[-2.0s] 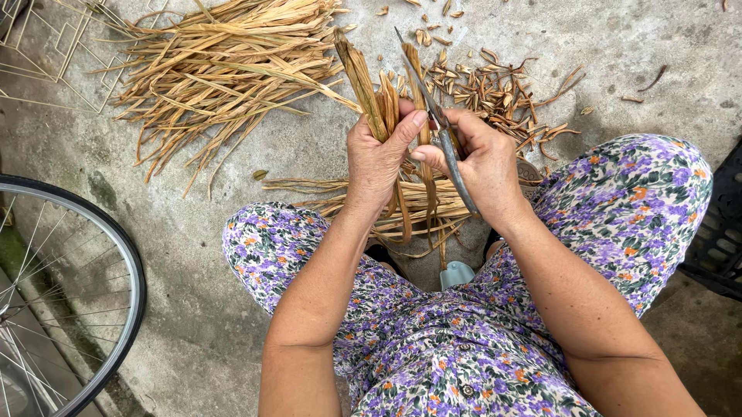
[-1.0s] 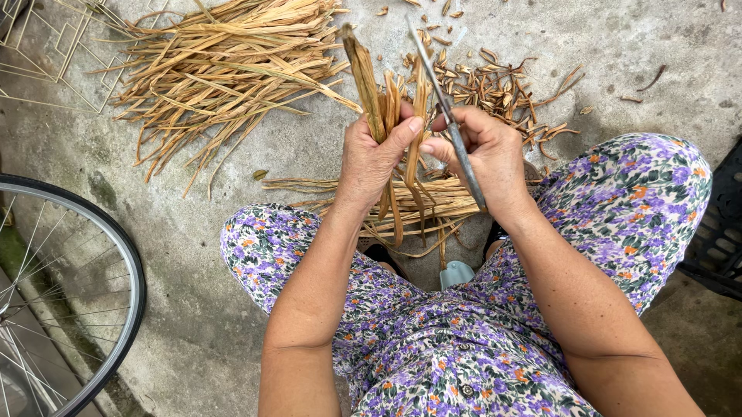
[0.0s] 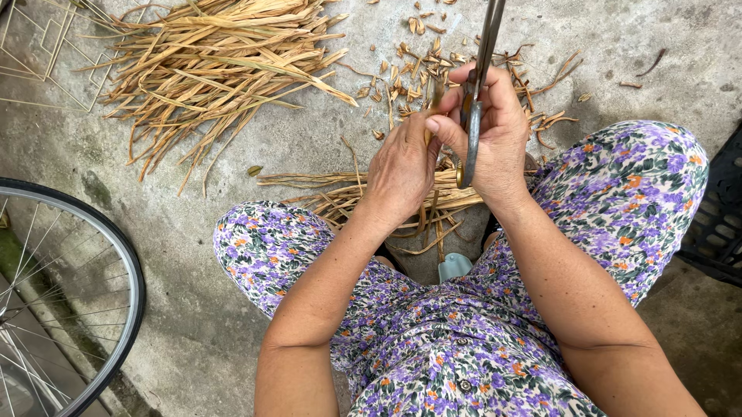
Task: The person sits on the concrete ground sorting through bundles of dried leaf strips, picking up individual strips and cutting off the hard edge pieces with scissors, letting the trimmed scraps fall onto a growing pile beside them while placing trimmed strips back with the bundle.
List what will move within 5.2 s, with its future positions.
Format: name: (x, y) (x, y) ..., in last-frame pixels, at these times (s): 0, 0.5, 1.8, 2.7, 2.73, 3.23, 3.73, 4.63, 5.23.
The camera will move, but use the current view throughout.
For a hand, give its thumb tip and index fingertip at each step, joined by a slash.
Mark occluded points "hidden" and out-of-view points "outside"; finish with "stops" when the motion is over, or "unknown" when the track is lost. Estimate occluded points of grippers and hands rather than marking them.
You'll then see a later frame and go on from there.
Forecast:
large metal scissors: (474, 90) (492, 82) (450, 100) (453, 123) (453, 123) (465, 107) (516, 74) (576, 144) (586, 152)
small bunch of dried leaf strips: (429, 145) (407, 140) (395, 130) (383, 136) (383, 136) (375, 133) (271, 113) hidden hidden
left hand: (441, 138)/(431, 119) (431, 134)/(427, 117) (409, 112)/(410, 103) (401, 127)/(404, 110) (401, 127)/(404, 110) (395, 127)/(410, 125) (257, 89)/(280, 80) (375, 138)/(369, 123) (434, 199)/(426, 190)
right hand: (426, 119)/(454, 77) (433, 116)/(463, 77) (422, 133)/(435, 107) (436, 159)/(444, 117) (437, 158)/(444, 119) (439, 144)/(452, 99) (481, 97)/(492, 76) (584, 86)/(569, 106) (610, 105)/(581, 133)

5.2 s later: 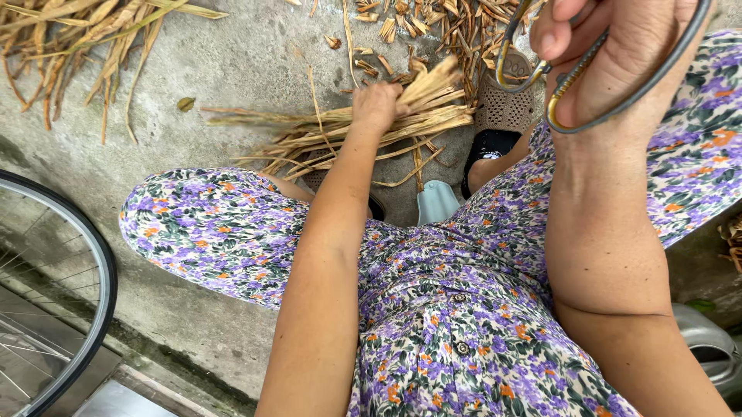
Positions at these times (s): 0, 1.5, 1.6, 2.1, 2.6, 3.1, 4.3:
large metal scissors: (591, 58) outside outside outside outside (406, 4) outside
small bunch of dried leaf strips: (388, 107) (437, 11) outside (432, 27) (384, 40) (328, 30) outside
left hand: (409, 111)/(399, 101) (450, 34)/outside (436, 12)/outside (472, 33)/(476, 17) (422, 35)/(419, 19) outside outside
right hand: outside/(587, 29) outside outside outside (418, 11)/outside (373, 88)/outside outside

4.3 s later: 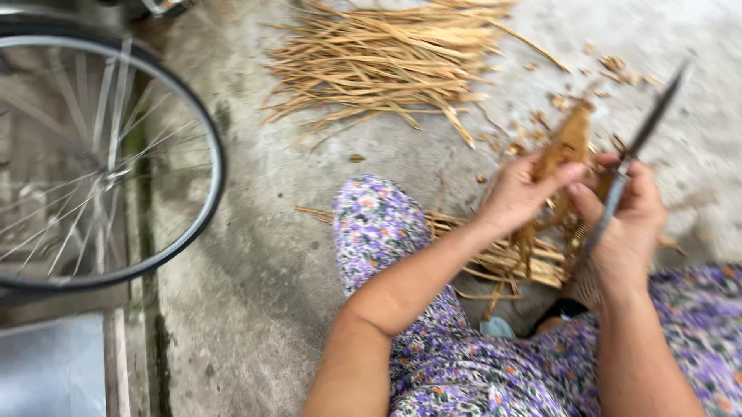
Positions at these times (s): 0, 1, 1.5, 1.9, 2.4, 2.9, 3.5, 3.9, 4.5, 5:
large metal scissors: (626, 160) (664, 102) (658, 104) (662, 112) (571, 135) (564, 143) (626, 138) (626, 124) (662, 118) (619, 129)
small bunch of dried leaf strips: (551, 174) (568, 134) (537, 140) (535, 149) (510, 128) (515, 128) (530, 149) (543, 160) (530, 160) (514, 145)
left hand: (574, 172)/(579, 165) (593, 144)/(598, 112) (569, 152)/(574, 129) (564, 152)/(569, 141) (534, 115)/(536, 107) (542, 121)/(541, 113) (553, 132)/(564, 125) (556, 176)/(578, 142) (533, 128)/(549, 135) (545, 141)/(545, 130)
right hand: (572, 186)/(599, 165) (593, 135)/(653, 94) (590, 131)/(638, 94) (601, 136)/(646, 100) (521, 170)/(579, 121) (525, 170)/(553, 133) (567, 152)/(598, 126) (560, 142)/(613, 107) (594, 138)/(629, 100) (558, 150)/(607, 105)

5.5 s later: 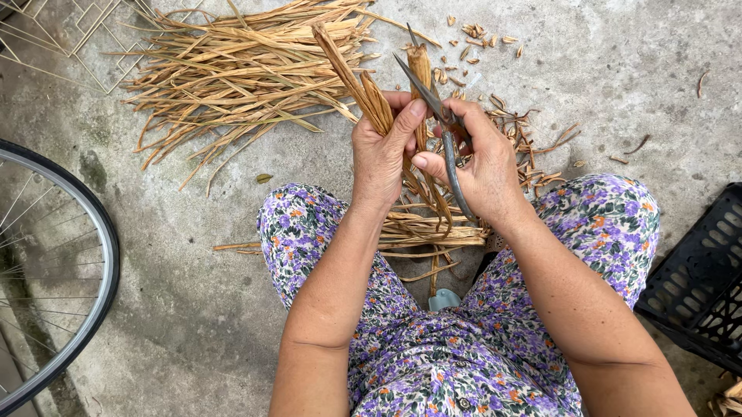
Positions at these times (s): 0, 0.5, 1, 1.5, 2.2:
large metal scissors: (445, 119) (457, 114) (475, 117) (488, 113) (524, 79)
small bunch of dried leaf strips: (400, 130) (401, 128) (393, 134) (386, 138) (441, 150)
left hand: (417, 107)/(415, 105) (419, 108)/(421, 105) (421, 120)/(420, 110) (416, 126)/(414, 120) (456, 147)/(461, 130)
right hand: (412, 162)/(445, 106) (430, 144)/(442, 122) (452, 153)/(459, 108) (470, 150)/(474, 120) (468, 112)/(492, 69)

